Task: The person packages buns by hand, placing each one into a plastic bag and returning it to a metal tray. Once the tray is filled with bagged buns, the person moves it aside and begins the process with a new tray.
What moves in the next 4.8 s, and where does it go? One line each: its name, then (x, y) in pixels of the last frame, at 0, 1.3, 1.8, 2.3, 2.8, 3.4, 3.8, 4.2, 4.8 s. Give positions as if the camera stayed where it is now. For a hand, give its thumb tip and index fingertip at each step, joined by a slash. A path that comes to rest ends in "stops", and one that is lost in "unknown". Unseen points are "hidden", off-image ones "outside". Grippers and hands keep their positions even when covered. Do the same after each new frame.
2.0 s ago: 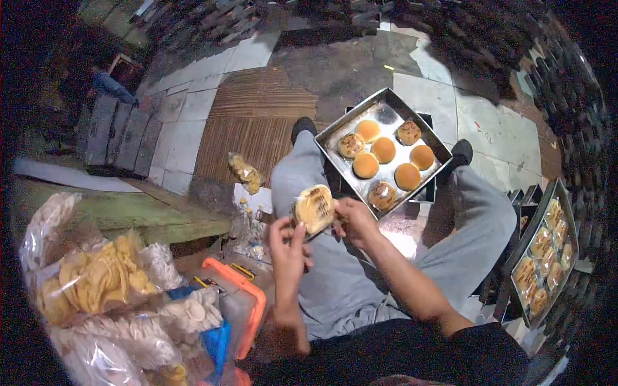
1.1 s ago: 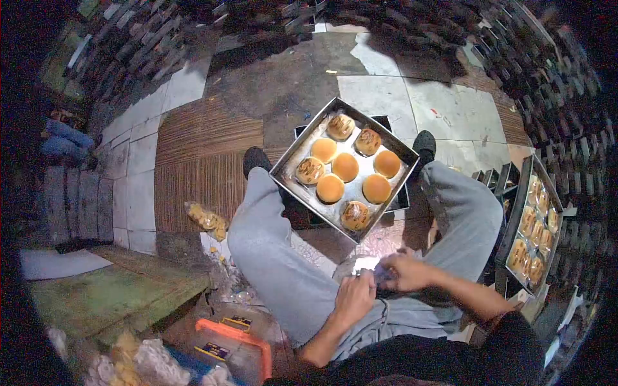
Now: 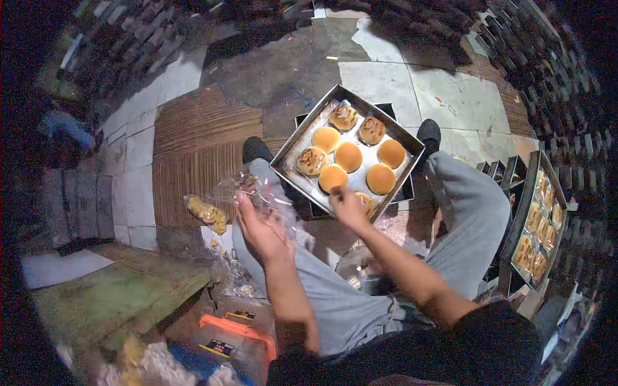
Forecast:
round golden bun: (332, 179) (328, 210) (335, 195) (309, 269) (307, 278) (305, 257) (337, 199) (333, 186) (333, 186)
clear plastic bag: (256, 198) (326, 209) (338, 209) (313, 276) (306, 285) (307, 261) (338, 199) (333, 186) (333, 186)
left hand: (238, 197)/(246, 185) (298, 218)/(318, 194) (313, 211)/(338, 186) (301, 295)/(311, 287) (280, 297)/(272, 298) (308, 296)/(293, 285) (319, 304)/(296, 287) (254, 299)/(244, 294) (402, 272)/(400, 261)
right hand: (333, 196)/(335, 192) (360, 258)/(343, 234) (353, 280)/(347, 268) (342, 281)/(338, 274) (350, 264)/(351, 258) (324, 249)/(316, 251) (347, 194)/(346, 192) (382, 278)/(383, 273) (431, 290)/(428, 277)

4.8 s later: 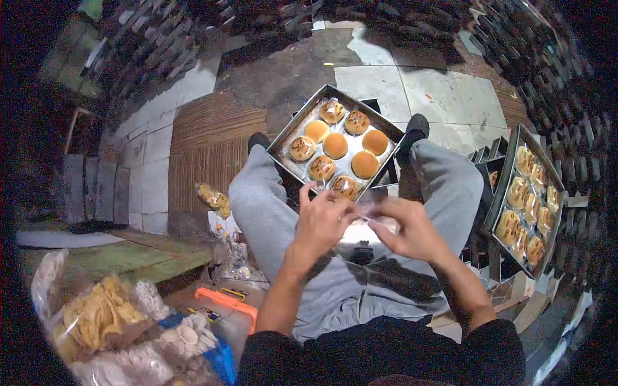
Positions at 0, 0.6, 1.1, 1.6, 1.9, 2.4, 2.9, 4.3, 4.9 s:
round golden bun: (335, 146) (335, 146) (328, 146) (305, 190) (290, 170) (303, 164) (277, 207) (326, 164) (343, 146)
clear plastic bag: (361, 212) (261, 164) (248, 151) (267, 155) (289, 165) (304, 167) (281, 205) (326, 164) (343, 146)
left hand: (355, 220)/(353, 209) (246, 154)/(257, 146) (222, 149)/(237, 133) (238, 158)/(255, 142) (258, 171)/(277, 154) (274, 164)/(292, 152) (254, 226)/(253, 225) (323, 208)/(313, 191) (352, 233)/(347, 218)
right hand: (377, 230)/(373, 217) (295, 197)/(287, 171) (333, 142)/(337, 146) (316, 212)/(311, 174) (304, 205)/(288, 181) (300, 226)/(304, 221) (297, 199)/(294, 195) (335, 148)/(332, 158) (360, 246)/(358, 237)

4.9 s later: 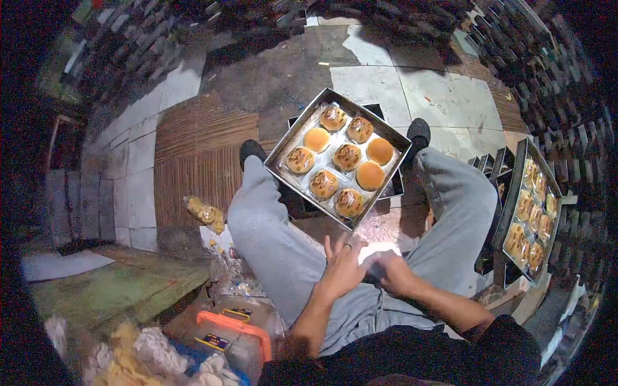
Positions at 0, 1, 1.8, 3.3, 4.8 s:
round golden bun: (316, 140) (316, 140) (314, 143) (294, 187) (303, 231)
clear plastic bag: (372, 261) (349, 207) (252, 186) (298, 182) (302, 229)
left hand: (372, 259)/(365, 243) (368, 259)/(378, 236) (219, 180)/(228, 158) (268, 203)/(288, 178) (304, 274)/(292, 264)
right hand: (378, 269)/(375, 260) (360, 266)/(356, 217) (315, 136)/(324, 140) (390, 310)/(376, 310) (322, 220)/(309, 230)

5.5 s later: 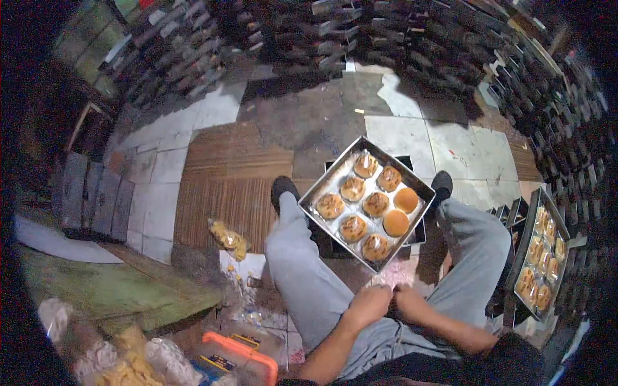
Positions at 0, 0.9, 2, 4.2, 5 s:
round golden bun: (406, 200) (406, 200) (436, 200) (334, 266) (338, 261)
clear plastic bag: (388, 285) (395, 264) (303, 209) (332, 262) (336, 259)
left hand: (390, 299)/(382, 296) (427, 301)/(439, 274) (307, 211)/(315, 197) (316, 290)/(315, 289) (352, 296)/(339, 282)
right hand: (398, 302)/(397, 299) (410, 304)/(420, 264) (452, 198)/(446, 195) (382, 264)/(381, 262) (378, 251)/(359, 258)

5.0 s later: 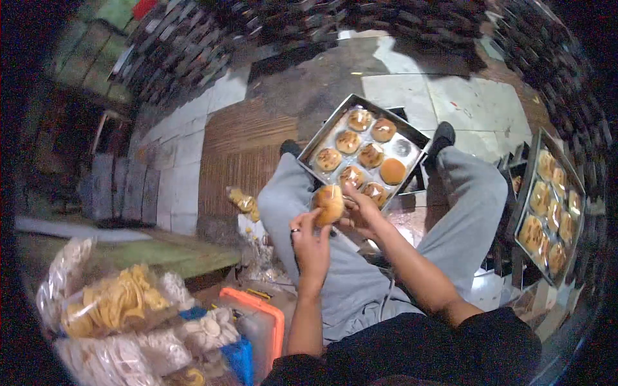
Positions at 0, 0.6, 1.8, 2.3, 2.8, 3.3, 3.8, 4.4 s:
round golden bun: (327, 204) (407, 147) stops
round golden bun: (392, 171) (392, 171) (392, 171) (387, 171) (344, 197) (330, 181) (314, 165) (313, 221)
clear plastic bag: (327, 204) (407, 147) stops
clear plastic bag: hidden (384, 240) (305, 177) (300, 169) (305, 170) (329, 175) (322, 168) (315, 219)
left hand: (325, 226)/(312, 213) (376, 233)/(371, 229) (290, 156)/(298, 154) (272, 155)/(287, 148) (283, 166)/(298, 162) (305, 175)/(321, 163) (286, 170)/(309, 152) (294, 231)/(309, 232)
right hand: (349, 184)/(335, 194) (384, 243)/(386, 236) (346, 199)/(343, 183) (381, 168)/(394, 159) (353, 213)/(351, 183) (340, 213)/(326, 188) (347, 254)/(353, 256) (332, 210)/(327, 207)

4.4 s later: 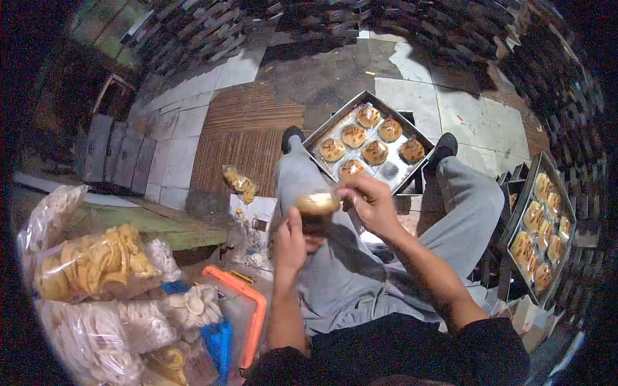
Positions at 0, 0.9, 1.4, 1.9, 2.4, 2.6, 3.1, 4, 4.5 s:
bagged bun: (368, 117) (368, 117) (368, 117) (368, 117) (367, 95) (409, 44) (574, 160) (567, 189) (567, 189)
round golden bun: (351, 170) (351, 170) (351, 170) (351, 170) (365, 145) (398, 117) (546, 236) (544, 252) (544, 252)
round golden bun: (375, 152) (375, 152) (375, 152) (375, 152) (382, 127) (423, 93) (567, 218) (559, 237) (559, 237)
round golden bun: (353, 136) (353, 136) (353, 136) (353, 136) (357, 111) (394, 66) (560, 178) (556, 205) (556, 205)
round golden bun: (411, 150) (411, 150) (411, 150) (411, 150) (418, 125) (464, 101) (583, 238) (570, 255) (570, 255)
round golden bun: (317, 204) (314, 186) (334, 205) (393, 163) (404, 138) (447, 117) (571, 250) (560, 264) (560, 264)
square metal tray: (368, 152) (368, 152) (368, 152) (368, 152) (373, 128) (409, 93) (556, 209) (552, 231) (552, 231)
clear plastic bag: (351, 170) (351, 170) (351, 170) (351, 170) (365, 145) (398, 117) (546, 236) (544, 252) (544, 252)
clear plastic bag: (375, 152) (375, 152) (375, 152) (375, 152) (382, 127) (423, 93) (567, 218) (559, 237) (559, 237)
clear plastic bag: (353, 136) (353, 136) (353, 136) (353, 136) (357, 111) (394, 66) (560, 178) (556, 205) (556, 205)
clear plastic bag: (411, 150) (411, 150) (411, 150) (411, 150) (418, 125) (464, 101) (583, 238) (570, 255) (570, 255)
clear plastic bag: (317, 204) (314, 187) (333, 205) (393, 163) (404, 138) (447, 117) (571, 250) (560, 264) (560, 264)
left hand: (299, 210)/(312, 215) (279, 161)/(272, 166) (313, 215)/(316, 203) (340, 167)/(339, 158) (341, 176)/(340, 172) (347, 181)/(345, 178) (384, 246)/(378, 233) (378, 247)/(379, 243) (386, 248)/(380, 235)
right hand: (342, 193)/(338, 188) (326, 147)/(330, 153) (362, 171)/(345, 176) (387, 196)/(394, 208) (398, 187)/(394, 185) (439, 184)/(436, 187) (533, 301)/(532, 299) (465, 288)/(464, 292) (390, 250)/(390, 242)

